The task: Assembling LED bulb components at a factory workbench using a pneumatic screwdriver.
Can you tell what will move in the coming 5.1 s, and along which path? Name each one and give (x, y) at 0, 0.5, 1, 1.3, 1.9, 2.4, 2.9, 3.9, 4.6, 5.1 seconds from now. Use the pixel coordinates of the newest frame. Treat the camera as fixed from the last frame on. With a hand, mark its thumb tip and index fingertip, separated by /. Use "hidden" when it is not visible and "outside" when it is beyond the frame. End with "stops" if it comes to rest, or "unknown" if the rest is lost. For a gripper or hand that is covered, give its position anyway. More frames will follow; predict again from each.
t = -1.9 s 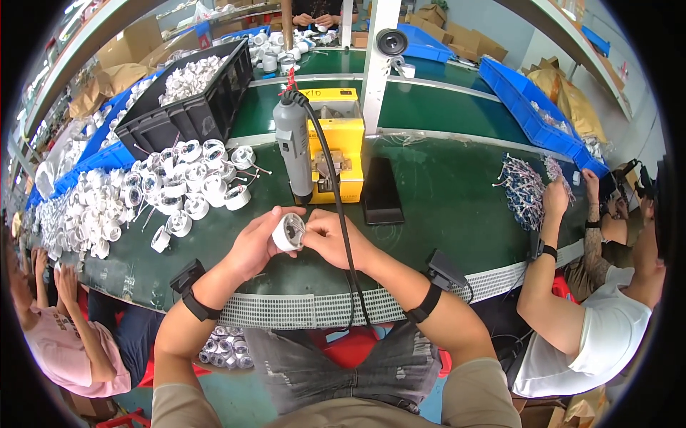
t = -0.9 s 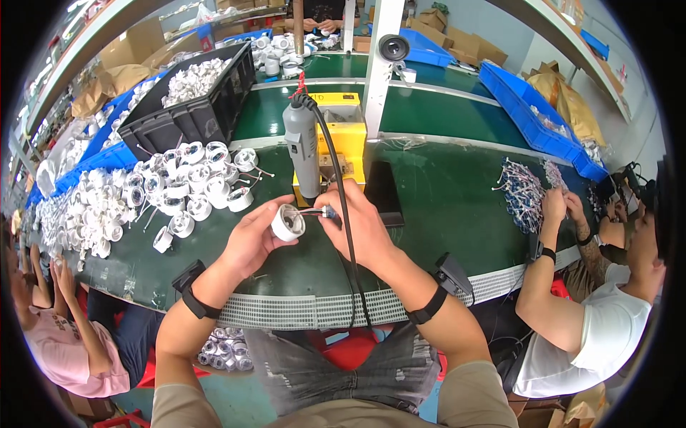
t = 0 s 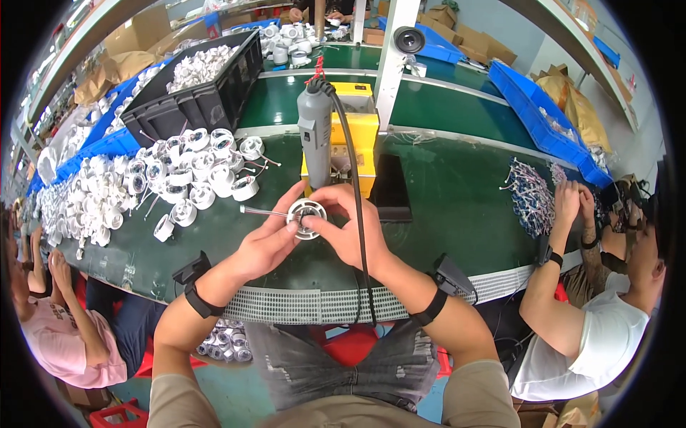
grey hanging power screwdriver: (315, 133) (321, 134) (385, 94) (382, 95) (364, 140) (329, 155) (325, 159) (318, 138) stops
white round bulb housing with wired board: (307, 218) (305, 231) (310, 232) (311, 230) (312, 228) (312, 228) (313, 228) hidden hidden hidden
white round bulb housing with wired board: hidden (408, 173) (408, 173) (408, 173) (408, 173) (408, 173) (408, 173) (398, 173) (309, 221) (304, 221)
left hand: (296, 218)/(309, 189) (306, 230)/(316, 216) (310, 230)/(318, 219) unknown
right hand: (310, 223)/(315, 197) (308, 172)/(325, 147) (357, 109)/(373, 87) (354, 109)/(370, 91) (336, 158)/(350, 130) (310, 176)/(320, 146) (305, 183)/(313, 153) (407, 158)/(399, 162) (358, 186)/(334, 202) (328, 221)/(316, 227)

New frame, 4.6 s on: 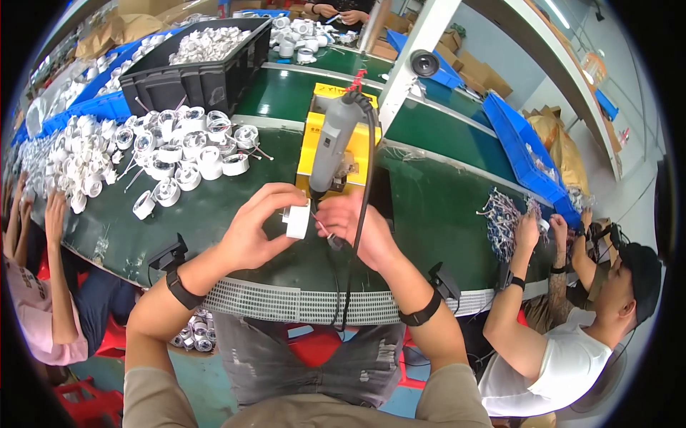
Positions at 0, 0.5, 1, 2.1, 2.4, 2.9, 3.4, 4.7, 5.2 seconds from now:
grey hanging power screwdriver: (336, 141) (336, 141) (336, 141) (336, 141) (336, 141) (336, 141) (336, 141) (393, 114) (352, 156)
left hand: (296, 237)/(303, 205) (284, 231)/(299, 210) (285, 235)/(297, 217) (289, 205)/(308, 204) (280, 201)/(296, 193) (292, 218)/(316, 194) (305, 227)/(315, 196) unknown
right hand: (351, 192)/(323, 204) (316, 223)/(302, 227) (325, 213)/(310, 213) (309, 222)/(313, 216) (322, 218)/(325, 206) (307, 233)/(309, 217) (310, 228)/(313, 209) (368, 121)/(379, 110) (324, 173)/(334, 147)

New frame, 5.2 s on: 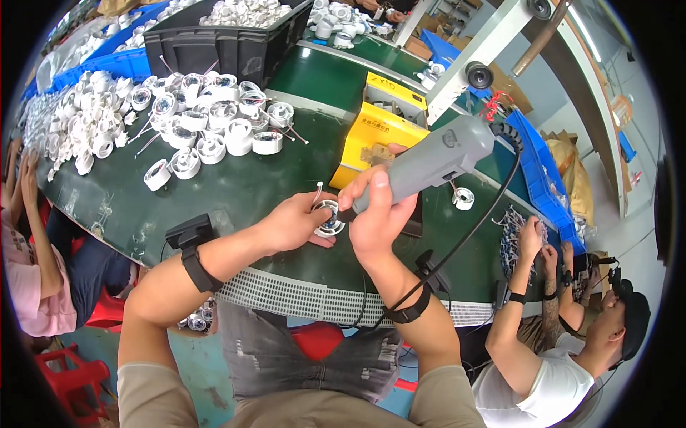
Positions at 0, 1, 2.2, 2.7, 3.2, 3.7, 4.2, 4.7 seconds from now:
grey hanging power screwdriver: (431, 163) (410, 149) (410, 149) (410, 149) (410, 149) (410, 149) (410, 149) (394, 138)
white round bulb housing with wired board: (463, 198) (463, 198) (309, 226) (307, 213) (313, 207) (324, 214) (329, 216) (321, 211)
left hand: (331, 210)/(340, 206) (257, 157)/(261, 109) (319, 194)/(339, 205) (309, 173)/(328, 201) (319, 181)/(335, 190) (326, 201)/(347, 190) (333, 207)/(356, 183) (326, 209)/(331, 196)
right hand: (381, 171)/(391, 144) (434, 176)/(454, 161) (348, 219)/(339, 214) (326, 237)/(331, 239) (349, 227)/(358, 212) (349, 218)/(343, 206) (342, 218)/(353, 202) (360, 166)/(398, 141)

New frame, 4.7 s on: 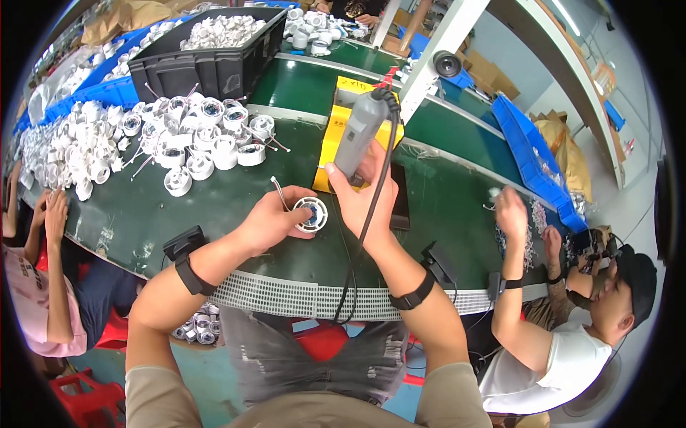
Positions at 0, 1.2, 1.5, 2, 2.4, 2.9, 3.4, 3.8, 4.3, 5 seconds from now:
grey hanging power screwdriver: (358, 135) (428, 136) (392, 156) (381, 153) (366, 153) (350, 133) stops
white round bulb housing with wired board: (310, 214) (311, 214) (312, 214) (312, 213) (293, 195) hidden hidden hidden hidden hidden
white round bulb housing with wired board: hidden (438, 178) (438, 178) (438, 178) (438, 178) (438, 175) (345, 213) (320, 206) (320, 206) (312, 214)
left hand: (312, 211)/(317, 198) (314, 210)/(318, 203) (313, 209)/(317, 202) (312, 209)/(317, 203) (286, 196)/(291, 174) (290, 208)/(296, 199) (337, 212)/(351, 183) (324, 225)/(318, 180) (321, 214)/(319, 181) (302, 173)/(323, 205)
right hand: (337, 167)/(371, 138) (398, 136)/(406, 122) (354, 165)/(367, 140) (345, 163)/(354, 145) (351, 175)/(347, 146) (435, 183)/(446, 176) (327, 225)/(349, 217) (339, 209)/(336, 190) (342, 208)/(333, 202) (326, 239)/(331, 234)

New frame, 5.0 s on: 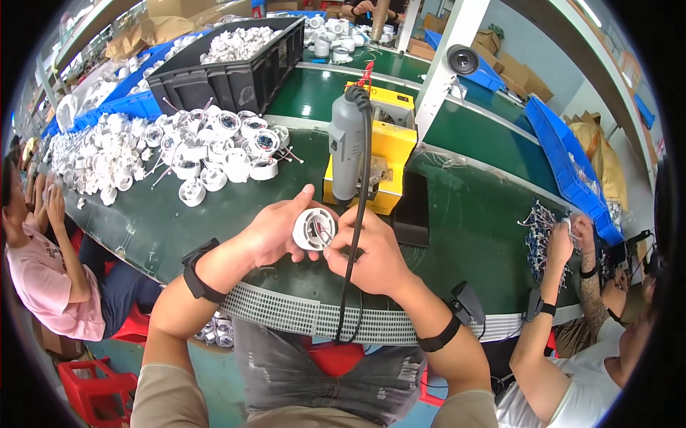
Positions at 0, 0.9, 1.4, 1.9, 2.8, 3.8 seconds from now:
grey hanging power screwdriver: (347, 144) (347, 144) (347, 144) (347, 144) (434, 110) (392, 162)
white round bulb housing with wired board: (315, 229) (312, 215) (321, 233) (335, 227) stops
left hand: (308, 186)/(333, 218) (307, 192)/(328, 192) (306, 198)/(340, 205) (343, 230)/(349, 206) (337, 226)/(347, 220) (337, 222)/(347, 219)
right hand: (330, 255)/(336, 250) (349, 227)/(341, 221) (322, 241)/(336, 228) (347, 221)/(352, 209) (414, 109)/(428, 99) (374, 172)/(386, 145)

